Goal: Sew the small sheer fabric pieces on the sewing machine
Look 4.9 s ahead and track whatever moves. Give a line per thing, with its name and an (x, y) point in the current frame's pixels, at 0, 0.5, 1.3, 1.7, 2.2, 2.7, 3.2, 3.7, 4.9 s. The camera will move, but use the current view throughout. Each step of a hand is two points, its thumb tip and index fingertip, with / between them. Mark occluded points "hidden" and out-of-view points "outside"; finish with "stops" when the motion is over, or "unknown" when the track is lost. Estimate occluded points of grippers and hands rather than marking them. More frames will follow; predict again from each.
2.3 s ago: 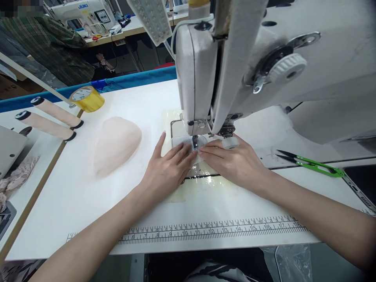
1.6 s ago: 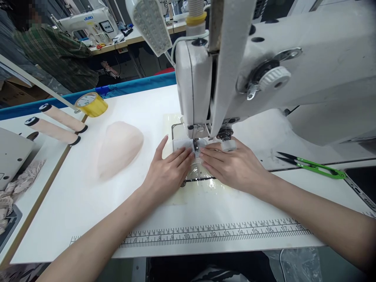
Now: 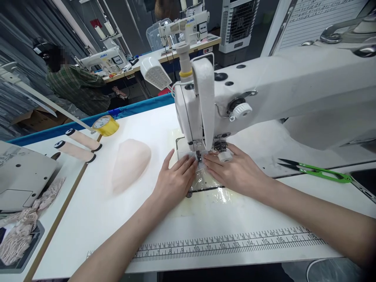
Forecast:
left hand: (195, 172)/(200, 162) (191, 172)/(198, 167) (203, 184)/(204, 166) (203, 183)/(203, 166) (199, 187)/(204, 178) (199, 185)/(203, 174) (199, 185)/(203, 173) (199, 183)/(205, 172) (202, 180)/(201, 164)
right hand: (208, 166)/(203, 164) (213, 173)/(199, 174) (215, 168)/(207, 164) (213, 168)/(207, 162) (213, 184)/(207, 175) (214, 179)/(209, 183) (214, 179)/(208, 182) (213, 176)/(206, 176) (217, 167)/(204, 166)

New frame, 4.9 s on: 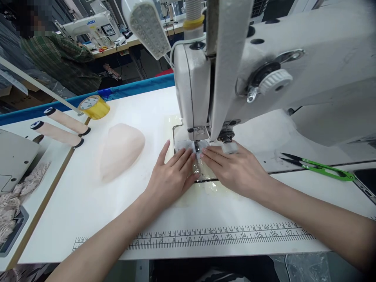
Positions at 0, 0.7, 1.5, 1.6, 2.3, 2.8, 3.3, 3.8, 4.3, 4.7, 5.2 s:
small sheer pale pink fabric piece: (197, 154) (198, 150) (193, 177) (193, 178) (188, 173) (190, 173) (190, 174) (190, 177) (192, 182) stops
left hand: (199, 172)/(199, 155) (195, 163)/(192, 145) (189, 170)/(185, 176) (186, 166)/(182, 174) (193, 172)/(198, 169) (197, 168)/(189, 168) (190, 172)/(191, 169) (197, 174)/(196, 173) (192, 173)/(200, 170) (192, 175)/(201, 170) (196, 176)/(196, 175)
right hand: (216, 159)/(202, 157) (220, 155)/(206, 157) (197, 189)/(203, 180) (199, 189)/(203, 190) (203, 180)/(199, 167) (198, 181)/(196, 161) (205, 168)/(204, 167) (203, 175)/(203, 175) (207, 173)/(201, 173) (208, 176)/(202, 175) (208, 176)/(201, 177)

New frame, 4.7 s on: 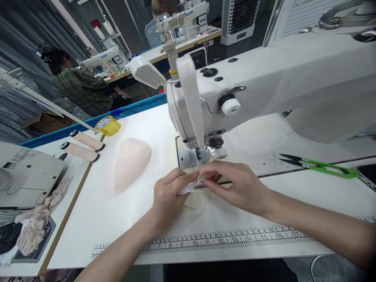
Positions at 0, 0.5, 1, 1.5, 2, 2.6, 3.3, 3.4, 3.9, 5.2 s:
small sheer pale pink fabric piece: (194, 188) (192, 189) (194, 194) (196, 177) (204, 175) (203, 172) (204, 171) (204, 171) (201, 168) (201, 168)
left hand: (193, 180)/(200, 175) (196, 181)/(195, 180) (202, 189)/(202, 184) (201, 182)/(195, 173) (201, 187)/(210, 177) (199, 176)/(206, 164) (199, 175)/(206, 163) (199, 174)/(205, 163) (200, 180)/(202, 170) (197, 186)/(206, 175)
right hand: (206, 180)/(201, 179) (206, 180)/(199, 181) (219, 202)/(207, 201) (207, 172)/(205, 176) (207, 163)/(206, 166) (213, 165)/(210, 169) (212, 166)/(207, 164) (212, 165)/(208, 165) (212, 167)/(205, 168) (210, 170)/(210, 176)

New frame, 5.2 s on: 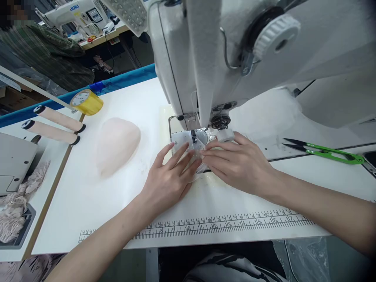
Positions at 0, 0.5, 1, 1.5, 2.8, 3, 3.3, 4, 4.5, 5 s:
small sheer pale pink fabric piece: (197, 153) (197, 152) (196, 149) (196, 146) (195, 147) (194, 147) (191, 147) (196, 148) stops
left hand: (192, 172)/(202, 160) (189, 164)/(200, 151) (187, 161)/(199, 150) (188, 163)/(200, 152) (195, 162)/(197, 145) (197, 164)/(190, 139) (180, 151)/(188, 146) (185, 156)/(198, 148) (187, 160)/(198, 149) (187, 159)/(198, 148)
right hand: (207, 155)/(206, 161) (207, 147)/(205, 153) (209, 147)/(202, 150) (206, 153)/(200, 152) (205, 150)/(200, 145) (208, 148)/(202, 144) (204, 161)/(189, 159) (209, 149)/(205, 146) (205, 148)/(203, 144) (206, 149)/(201, 145)

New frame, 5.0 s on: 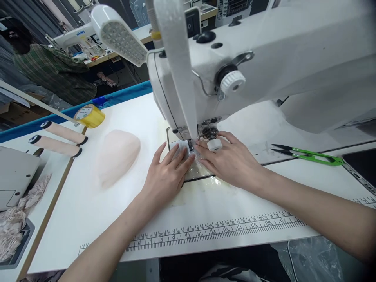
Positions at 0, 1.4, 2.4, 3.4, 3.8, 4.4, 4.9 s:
small sheer pale pink fabric piece: (193, 155) (193, 155) (192, 154) (191, 153) (189, 150) (192, 177) (192, 186)
left hand: (184, 167)/(194, 156) (184, 170)/(192, 158) (185, 166)/(192, 155) (184, 160)/(188, 147) (184, 159)/(185, 143) (185, 179)/(182, 184) (181, 182)/(175, 188)
right hand: (201, 157)/(197, 153) (210, 162)/(199, 163) (213, 156)/(198, 158) (207, 154)/(195, 151) (210, 154)/(196, 150) (208, 186)/(194, 165) (205, 174)/(202, 169)

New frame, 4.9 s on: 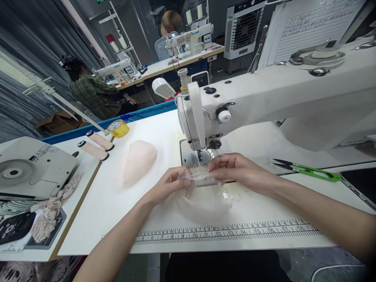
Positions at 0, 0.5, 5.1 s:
left hand: (192, 181)/(187, 187) (197, 179)/(197, 181) unknown
right hand: (212, 174)/(210, 172) (210, 176)/(208, 174) (243, 206)/(247, 205)

